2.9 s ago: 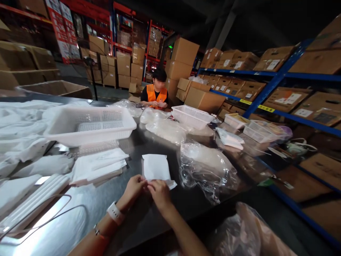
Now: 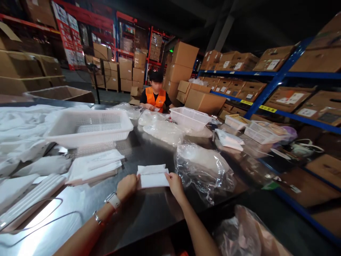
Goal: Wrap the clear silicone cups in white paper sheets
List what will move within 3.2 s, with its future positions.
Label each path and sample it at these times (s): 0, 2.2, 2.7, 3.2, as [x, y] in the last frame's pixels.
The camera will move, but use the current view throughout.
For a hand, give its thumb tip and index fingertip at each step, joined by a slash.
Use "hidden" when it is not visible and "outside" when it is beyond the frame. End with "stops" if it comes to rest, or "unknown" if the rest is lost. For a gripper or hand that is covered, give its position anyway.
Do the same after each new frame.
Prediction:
white paper sleeve: hidden [117, 158] [146, 177] [150, 185]
left hand: [138, 175]/[135, 183] [113, 163]/[112, 164] [148, 192]/[142, 192] [146, 185]/[145, 181]

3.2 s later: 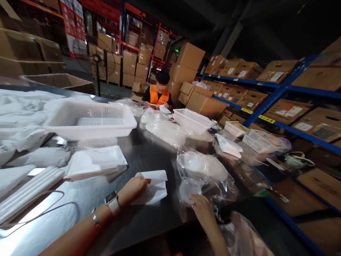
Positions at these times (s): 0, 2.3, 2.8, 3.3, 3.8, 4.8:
white paper sleeve: [152, 186] [156, 180] [157, 186] [161, 185] [157, 192] [155, 189]
left hand: [148, 186]/[147, 181] [146, 191]/[139, 178] [140, 198]/[141, 178] [150, 199]/[162, 187] [140, 212]/[158, 207] [142, 201]/[153, 198]
right hand: [196, 202]/[188, 199] [148, 194]/[144, 198] [235, 230]/[218, 222] [208, 213]/[206, 204] [171, 197]/[161, 195] [162, 198]/[157, 194]

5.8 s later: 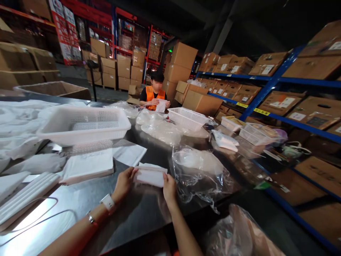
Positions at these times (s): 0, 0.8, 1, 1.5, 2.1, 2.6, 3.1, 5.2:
white paper sleeve: [151, 176] [151, 179] [154, 178] [155, 173] [71, 120] hidden hidden hidden
white paper sleeve: [130, 154] [130, 154] [130, 154] [130, 154] [130, 154] [130, 154] [149, 176] [146, 171]
left hand: [137, 169]/[136, 176] [136, 169]/[136, 175] [144, 173]/[147, 169] [151, 178]/[151, 168] [89, 142]/[97, 132] [133, 170]/[136, 165] [142, 187]/[145, 189] [143, 187]/[145, 190]
right hand: [164, 173]/[163, 183] [164, 178]/[162, 185] [165, 176]/[164, 175] [157, 169]/[160, 163] [170, 163]/[157, 160] [171, 179]/[168, 176] [204, 189]/[203, 179] [191, 189]/[187, 182]

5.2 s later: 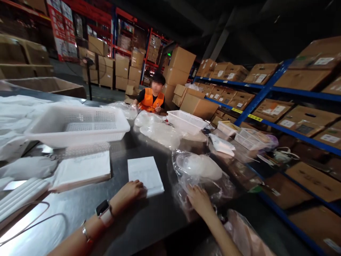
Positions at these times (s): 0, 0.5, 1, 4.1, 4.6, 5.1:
white paper sleeve: [145, 176] [144, 178] [143, 175] [144, 170] [140, 185] [135, 205]
clear silicone cup: [188, 191] [147, 211] hidden hidden hidden hidden
left hand: [143, 193]/[144, 197] [134, 186]/[147, 172] [133, 191]/[147, 170] unknown
right hand: [191, 195]/[187, 187] [163, 225]/[149, 220] [160, 187]/[150, 186] [131, 181]/[129, 182] unknown

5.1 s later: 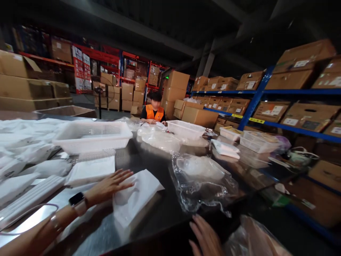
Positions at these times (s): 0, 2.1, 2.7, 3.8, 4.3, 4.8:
white paper sleeve: [136, 197] [142, 207] [141, 207] [144, 193] [143, 194] [150, 192]

